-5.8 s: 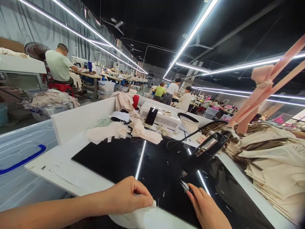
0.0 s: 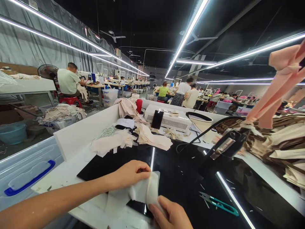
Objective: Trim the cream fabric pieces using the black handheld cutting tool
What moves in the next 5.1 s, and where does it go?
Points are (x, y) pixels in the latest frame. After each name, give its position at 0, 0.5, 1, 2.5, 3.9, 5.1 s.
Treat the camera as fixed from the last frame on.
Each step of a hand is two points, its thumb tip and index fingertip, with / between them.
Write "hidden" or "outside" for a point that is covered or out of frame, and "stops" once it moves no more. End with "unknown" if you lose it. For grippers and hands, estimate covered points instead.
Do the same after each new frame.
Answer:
cream fabric piece: (147, 190) (156, 205) (156, 209) (133, 196) (149, 218) (150, 218)
black handheld cutting tool: (223, 151) (223, 151) (223, 151) (199, 155) (199, 156) (200, 153)
left hand: (149, 176)/(151, 177) (154, 200)/(156, 200) (154, 203)/(156, 204) (164, 210)/(165, 214) (160, 196)/(158, 194) (159, 197)/(160, 191)

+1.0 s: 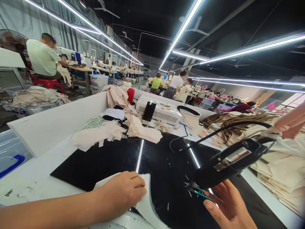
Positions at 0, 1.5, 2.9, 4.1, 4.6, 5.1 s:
cream fabric piece: (142, 202) (119, 191) (135, 211) (135, 210) (136, 210) (112, 192)
black handheld cutting tool: (229, 162) (188, 150) (189, 151) (191, 149) (188, 150) (187, 151)
left hand: (141, 196)/(143, 197) (150, 202)/(151, 205) (146, 188)/(145, 187) (146, 189)/(147, 184) (147, 189)/(147, 181) (149, 202)/(144, 206)
right hand: (203, 190)/(214, 173) (179, 149)/(186, 140) (181, 150)/(184, 141) (184, 149)/(183, 140) (179, 152)/(181, 142) (177, 152)/(180, 143)

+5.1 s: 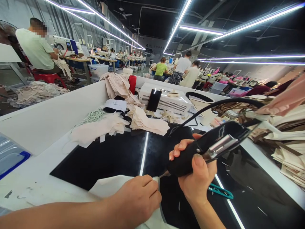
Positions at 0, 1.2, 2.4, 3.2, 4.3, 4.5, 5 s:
cream fabric piece: (117, 188) (116, 191) (116, 190) (146, 193) (125, 175) stops
black handheld cutting tool: (208, 150) (212, 149) (203, 149) (224, 153) (251, 184) (251, 184) (248, 183)
left hand: (156, 197)/(151, 202) (153, 195)/(156, 194) (154, 192)/(156, 189) (148, 182)/(147, 183) (164, 213)/(160, 206) stops
right hand: (192, 151)/(194, 137) (197, 149)/(198, 136) (186, 151)/(191, 137) (195, 152)/(205, 145) (219, 183)/(224, 166) (219, 182)/(224, 165) (214, 178)/(221, 164)

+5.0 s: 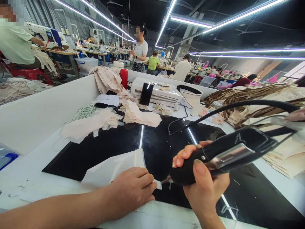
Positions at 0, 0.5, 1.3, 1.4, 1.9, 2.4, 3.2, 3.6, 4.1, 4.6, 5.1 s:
cream fabric piece: (120, 167) (121, 167) (119, 168) (119, 168) (118, 167) (118, 167) (119, 169) (118, 169) (120, 167) (119, 165) (143, 173)
black handheld cutting tool: (219, 156) (228, 164) (232, 166) (230, 165) (227, 165) (223, 163) (213, 160) (219, 163) (222, 166) (224, 165) (222, 162)
left hand: (157, 195)/(154, 188) (156, 193)/(154, 188) (150, 196)/(147, 196) (151, 197)/(147, 196) (151, 197)/(148, 195) (148, 199)/(146, 197) (151, 203)/(149, 199) (149, 203)/(147, 199) (149, 199)/(149, 195) (148, 196)/(146, 195) (143, 174)/(144, 178)
right hand: (194, 156)/(201, 145) (200, 166)/(204, 150) (202, 163)/(210, 151) (200, 162)/(209, 151) (197, 162)/(209, 151) (195, 161)/(206, 151) (190, 158)/(200, 149) (191, 159)/(203, 150) (193, 166)/(201, 151) (198, 164)/(206, 151) (195, 157)/(206, 149)

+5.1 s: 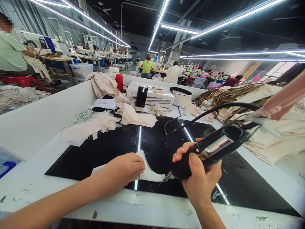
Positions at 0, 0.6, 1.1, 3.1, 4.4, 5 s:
cream fabric piece: (143, 170) (133, 184) (127, 185) (128, 186) (134, 179) (134, 180)
black handheld cutting tool: (210, 151) (197, 139) (190, 138) (179, 145) (202, 153) (204, 155)
left hand: (143, 171)/(145, 176) (140, 174)/(140, 176) (143, 186)/(154, 168) (141, 180)/(145, 168) (136, 160)/(142, 163) (134, 163)/(142, 165)
right hand: (188, 150)/(197, 142) (180, 139)/(187, 134) (173, 139)/(180, 137) (158, 151)/(172, 145) (178, 156)/(184, 145) (182, 157)/(188, 144)

